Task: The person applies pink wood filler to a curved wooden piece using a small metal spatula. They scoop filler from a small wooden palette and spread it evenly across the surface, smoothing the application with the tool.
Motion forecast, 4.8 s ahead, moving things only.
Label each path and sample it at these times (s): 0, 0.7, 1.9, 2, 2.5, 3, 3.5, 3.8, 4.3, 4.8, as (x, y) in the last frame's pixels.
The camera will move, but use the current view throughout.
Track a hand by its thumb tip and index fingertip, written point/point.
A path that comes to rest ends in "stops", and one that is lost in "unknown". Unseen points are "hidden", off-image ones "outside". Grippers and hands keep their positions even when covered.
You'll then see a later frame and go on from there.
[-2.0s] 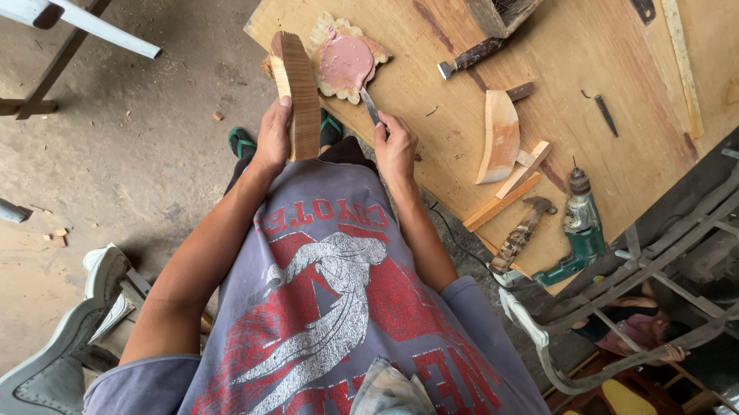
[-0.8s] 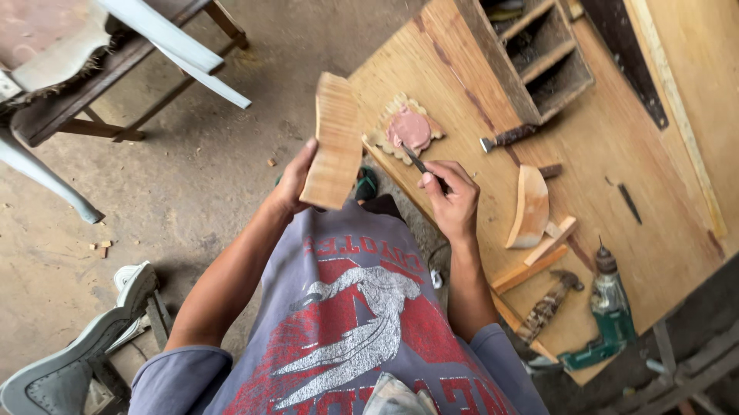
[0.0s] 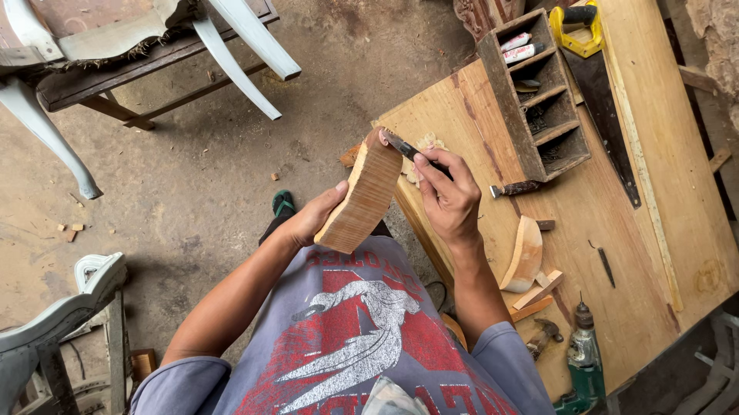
curved wooden piece with saw marks: (365, 193) (371, 194) (372, 197) (372, 198) (372, 191) (374, 185) (373, 183) (371, 179) (376, 188) (346, 181)
small metal spatula: (409, 151) (417, 152) (410, 163) (404, 168) (390, 189) (405, 179) (397, 178) (385, 200) (429, 150) (412, 189)
left hand: (341, 182)/(368, 196) (346, 183)/(371, 197) (353, 186)/(375, 199) (353, 187)/(375, 198) (349, 182)/(372, 199) (351, 176)/(376, 195) (351, 173)/(375, 191) (347, 170)/(374, 186) (351, 175)/(373, 189) (319, 179)/(346, 178)
right hand: (421, 169)/(419, 154) (431, 174)/(427, 154) (429, 187)/(425, 169) (428, 193)/(418, 173) (412, 210)/(399, 192) (420, 201)/(414, 183) (422, 198)/(406, 180) (404, 214)/(393, 201) (447, 174)/(443, 156) (420, 197)/(416, 183)

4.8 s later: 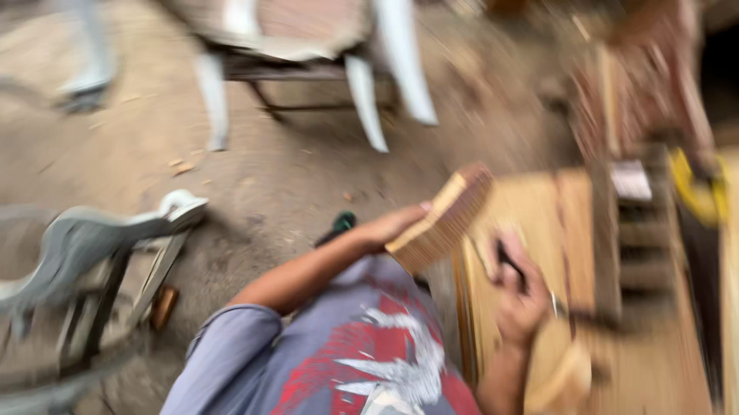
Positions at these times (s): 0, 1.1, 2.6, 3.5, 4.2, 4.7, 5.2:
curved wooden piece with saw marks: (446, 219) (379, 253) (517, 164) (507, 163) (491, 163) (489, 159) (483, 149)
small metal spatula: (506, 258) (495, 238) (558, 222) (541, 181) (523, 167) (498, 186) (482, 194)
left hand: (428, 204)/(446, 218) (355, 265)/(375, 245) (506, 156)/(515, 174) (490, 157)/(507, 176) (470, 156)/(490, 171) (470, 152)/(491, 165) (464, 146)/(485, 158)
right hand: (509, 269)/(512, 255) (438, 242)/(438, 243) (558, 240)/(563, 229) (551, 199)/(555, 184) (534, 182)/(534, 167) (521, 207)/(511, 186) (500, 215)/(496, 198)

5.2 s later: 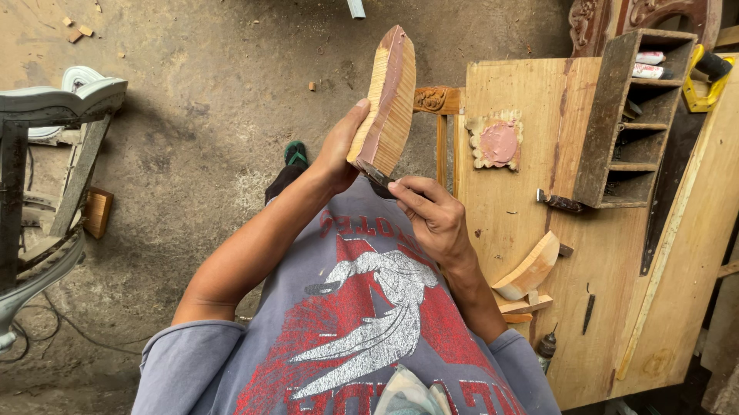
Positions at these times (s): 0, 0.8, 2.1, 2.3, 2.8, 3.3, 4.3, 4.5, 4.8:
curved wooden piece with saw marks: (387, 104) (384, 97) (398, 115) (399, 119) (396, 103) (407, 104) (459, 99) (453, 96) (430, 122)
small metal spatula: (378, 178) (388, 186) (388, 179) (389, 179) (390, 177) (489, 168) (480, 168) (481, 166) (477, 161)
left hand: (362, 103)/(391, 113) (357, 98)/(386, 105) (369, 112)/(399, 130) (367, 113)/(398, 126) (363, 102)/(393, 116) (384, 104)/(404, 112) (444, 100)/(455, 101) (439, 97)/(453, 101) (407, 112)/(436, 131)
right hand: (400, 200)/(391, 185) (406, 203)/(400, 190) (411, 199)/(404, 185) (450, 163)/(447, 146) (414, 199)/(401, 182) (493, 185)/(495, 174) (479, 183)/(483, 173) (483, 178)/(483, 169) (485, 180)/(490, 169)

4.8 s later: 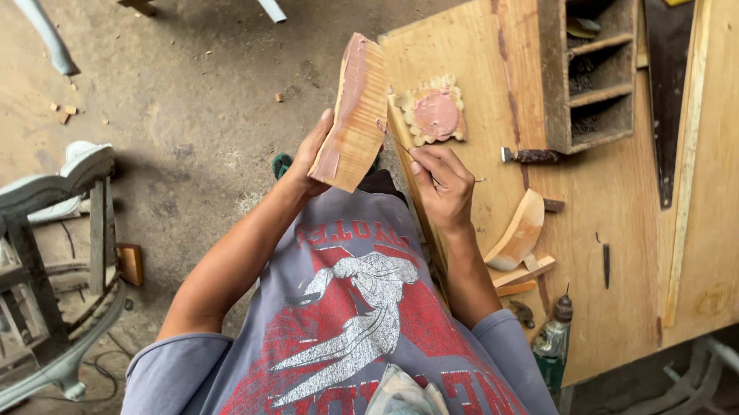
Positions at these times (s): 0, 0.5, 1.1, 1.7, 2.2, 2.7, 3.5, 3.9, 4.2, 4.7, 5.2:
curved wooden piece with saw marks: (356, 113) (303, 123) (304, 122) (301, 120) (284, 114) (262, 115) (239, 118) (202, 116) (308, 107) (381, 111) (375, 122)
small metal spatula: (402, 145) (353, 182) (344, 191) (352, 192) (329, 197) (328, 187) (332, 195) (351, 189) (449, 212) (477, 240) (488, 245)
left hand: (327, 112)/(367, 119) (272, 131)/(321, 121) (271, 133)/(314, 122) (268, 131)/(312, 119) (252, 130)/(297, 112) (239, 139)/(265, 114) (229, 151)/(257, 118) (194, 132)/(216, 113) (309, 88)/(333, 82) (396, 83)/(408, 92) (404, 86)/(414, 101)
right hand: (416, 162)/(417, 149) (377, 200)/(364, 187) (384, 205)/(355, 196) (377, 205)/(359, 195) (367, 212)/(341, 203) (346, 210)/(338, 194) (355, 221)/(342, 203) (376, 209)/(373, 195) (439, 228)/(449, 219) (467, 257)/(467, 251) (478, 260)/(480, 253)

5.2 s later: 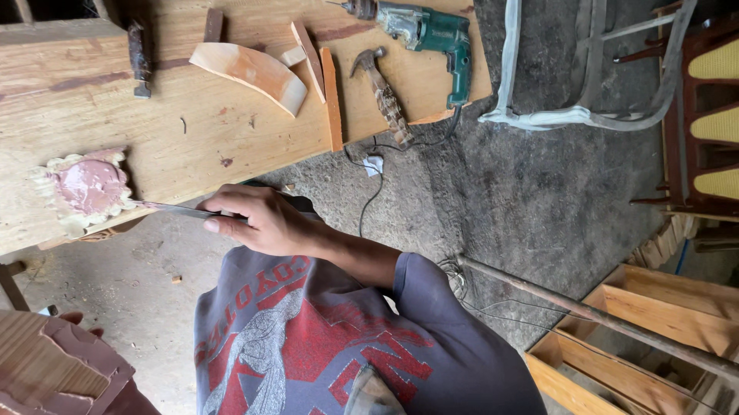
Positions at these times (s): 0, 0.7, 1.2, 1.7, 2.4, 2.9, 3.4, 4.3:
curved wooden piece with saw marks: (52, 367) (43, 314) (47, 390) (87, 410) (95, 374) (107, 358) (105, 369) (93, 378)
small metal spatula: (185, 211) (189, 183) (128, 185) (100, 169) (98, 255) (77, 405) (93, 393) (108, 401)
left hand: outside/(26, 311) outside outside outside/(61, 405) (99, 408)/(92, 359) (114, 389)/(114, 342) (112, 400)/(103, 359) (102, 408)/(80, 376)
right hand: (208, 226)/(205, 211) (206, 190)/(204, 184) (159, 182)/(131, 175) (130, 168)/(106, 165) (114, 249)/(99, 247) (97, 380)/(70, 405) (111, 358)/(81, 400) (121, 380)/(100, 406)

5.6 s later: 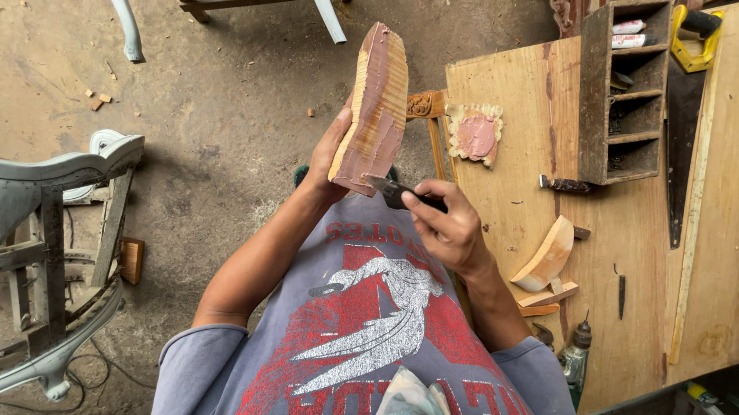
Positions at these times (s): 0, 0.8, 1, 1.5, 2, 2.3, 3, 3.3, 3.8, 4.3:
curved wooden piece with saw marks: (374, 110) (382, 127) (374, 124) (381, 132) (374, 131) (375, 128) (375, 129) (380, 133) (376, 135) (371, 127)
small metal spatula: (396, 191) (424, 145) (392, 192) (403, 161) (407, 173) (384, 192) (374, 194) (378, 178) (432, 130) (371, 189)
left hand: (345, 110)/(365, 85) (355, 124)/(379, 103) (348, 122)/(367, 98) (352, 129)/(376, 109) (346, 128)/(372, 106) (346, 127)/(370, 106) (348, 126)/(370, 104) (353, 129)/(378, 109) (349, 131)/(375, 110) (341, 126)/(363, 102)
right hand: (417, 212)/(404, 195) (449, 168)/(430, 150) (423, 208)/(401, 190) (439, 182)/(410, 164) (433, 192)/(415, 175) (416, 207)/(394, 193) (411, 217)/(388, 197) (412, 197)/(388, 180) (453, 157)/(443, 137) (417, 208)/(391, 194)

